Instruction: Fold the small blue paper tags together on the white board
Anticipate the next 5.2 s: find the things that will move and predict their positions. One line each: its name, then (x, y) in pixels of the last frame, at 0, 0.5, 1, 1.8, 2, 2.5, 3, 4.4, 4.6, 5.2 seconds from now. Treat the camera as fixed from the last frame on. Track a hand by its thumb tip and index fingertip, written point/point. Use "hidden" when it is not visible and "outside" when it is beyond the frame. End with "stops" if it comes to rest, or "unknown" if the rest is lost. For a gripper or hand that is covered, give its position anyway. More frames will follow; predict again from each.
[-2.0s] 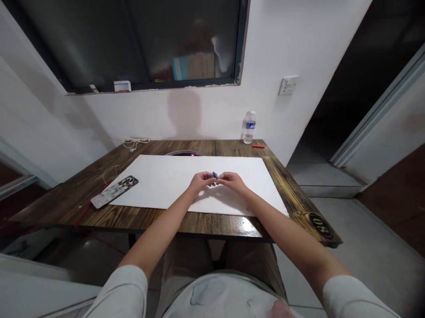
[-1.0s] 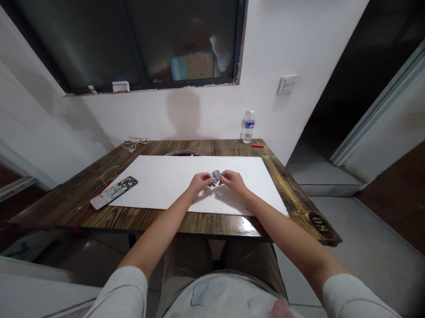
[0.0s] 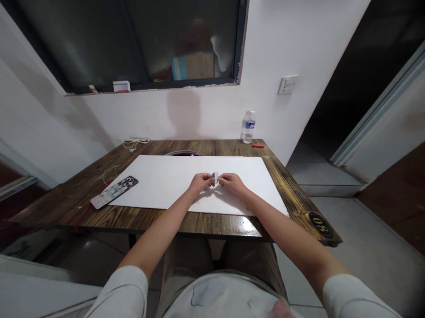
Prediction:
bunch of small blue and white paper tags: (214, 178) (219, 180) (218, 183) (222, 190) (222, 189) (218, 188) (211, 179) (218, 179) (216, 180) (215, 178)
left hand: (217, 179)/(215, 182) (215, 182)/(218, 176) (216, 181)/(216, 176) (224, 199)/(227, 195) (220, 189)/(219, 189) (223, 196)/(225, 181) (209, 179)/(211, 177) (220, 192)/(221, 189) (216, 185)/(213, 188) (218, 194)/(222, 189)
right hand: (218, 179)/(218, 184) (226, 176)/(224, 178) (227, 183)/(218, 184) (225, 183)/(218, 183) (225, 188)/(222, 189) (222, 189)/(221, 188) (223, 191)/(220, 190) (226, 182)/(222, 182) (225, 183)/(220, 182) (224, 178)/(220, 176)

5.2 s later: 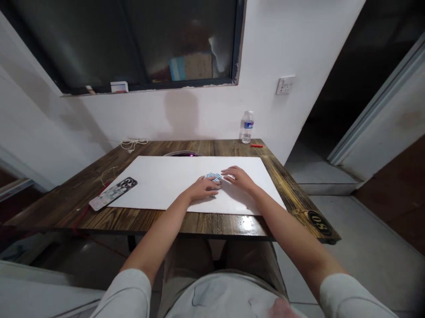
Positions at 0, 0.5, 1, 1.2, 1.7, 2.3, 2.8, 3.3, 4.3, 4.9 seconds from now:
bunch of small blue and white paper tags: (214, 178) (216, 184) (218, 188) (215, 188) (219, 192) (220, 183) (217, 184) (206, 185) (214, 173) (205, 175)
left hand: (218, 194)/(221, 189) (210, 181)/(211, 180) (217, 193)/(223, 187) (210, 182)/(215, 181) (224, 204)/(228, 189) (218, 187)/(220, 179) (219, 201)/(224, 197) (211, 192)/(206, 180) (216, 184)/(217, 174) (207, 180)/(211, 181)
right hand: (224, 178)/(219, 176) (225, 191)/(221, 188) (223, 186)/(222, 185) (225, 190)/(224, 187) (224, 194)/(225, 185) (221, 190)/(224, 180) (226, 178)/(227, 178) (222, 186)/(219, 188) (223, 192)/(219, 190) (225, 184)/(222, 187)

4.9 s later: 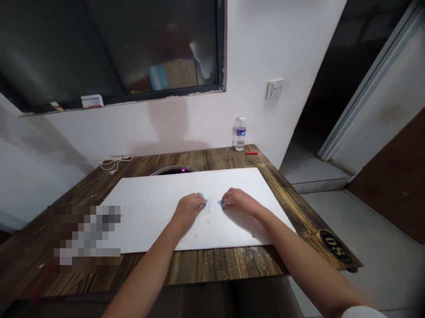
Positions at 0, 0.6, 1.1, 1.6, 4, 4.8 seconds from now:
bunch of small blue and white paper tags: (202, 198) (204, 201) (208, 200) (217, 210) (207, 199) (216, 216)
small blue paper tag: hidden (233, 219) (228, 221) (223, 224) stops
left hand: (205, 204)/(209, 204) (219, 232)/(227, 226) (209, 211)/(210, 199) (211, 217)/(216, 215) (205, 204)/(207, 206) (212, 227)/(220, 220)
right hand: (225, 207)/(223, 210) (223, 202)/(217, 201) (226, 223)/(222, 206) (224, 209)/(221, 211) (224, 214)/(222, 214) (225, 209)/(228, 204)

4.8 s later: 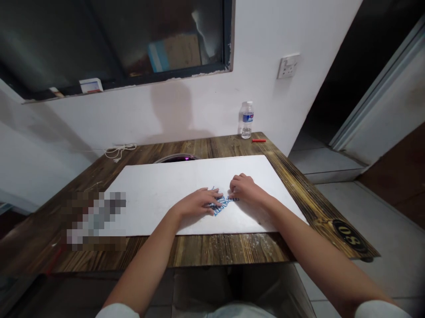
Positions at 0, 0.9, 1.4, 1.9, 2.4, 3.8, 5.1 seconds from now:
bunch of small blue and white paper tags: (220, 203) (219, 197) (221, 201) (216, 200) (213, 203) (212, 205) (210, 198)
small blue paper tag: hidden hidden hidden hidden (221, 189) (230, 177) (229, 177)
left hand: (216, 214)/(224, 207) (210, 197)/(213, 188) (220, 212)/(226, 198) (216, 203)/(220, 199) (212, 209)/(217, 191) (209, 213)/(217, 197) (205, 189)/(205, 185)
right hand: (229, 197)/(232, 192) (230, 196)/(231, 191) (225, 200)/(229, 196) (229, 194)/(227, 192) (229, 192)/(225, 187) (230, 191)/(229, 177) (222, 207)/(220, 207)

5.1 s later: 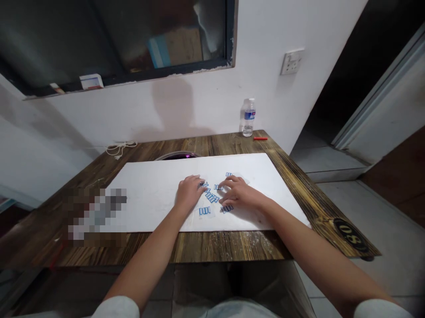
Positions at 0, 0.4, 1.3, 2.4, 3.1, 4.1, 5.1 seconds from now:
bunch of small blue and white paper tags: (211, 195) (211, 196) (212, 198) (213, 199) (215, 194) (206, 186) (208, 186)
small blue paper tag: (230, 175) (230, 175) (230, 175) (230, 175) (225, 185) (222, 182) (222, 182)
left hand: (206, 187)/(205, 182) (211, 200)/(210, 183) (213, 204)/(209, 205) (221, 204)/(224, 189) (225, 207)/(229, 192) (230, 208)/(233, 196) (226, 205)/(227, 197)
right hand: (222, 205)/(220, 204) (223, 205)/(220, 204) (224, 202)/(220, 199) (239, 180)/(232, 179) (235, 183)/(227, 183) (237, 182)/(240, 175) (250, 186)/(252, 176)

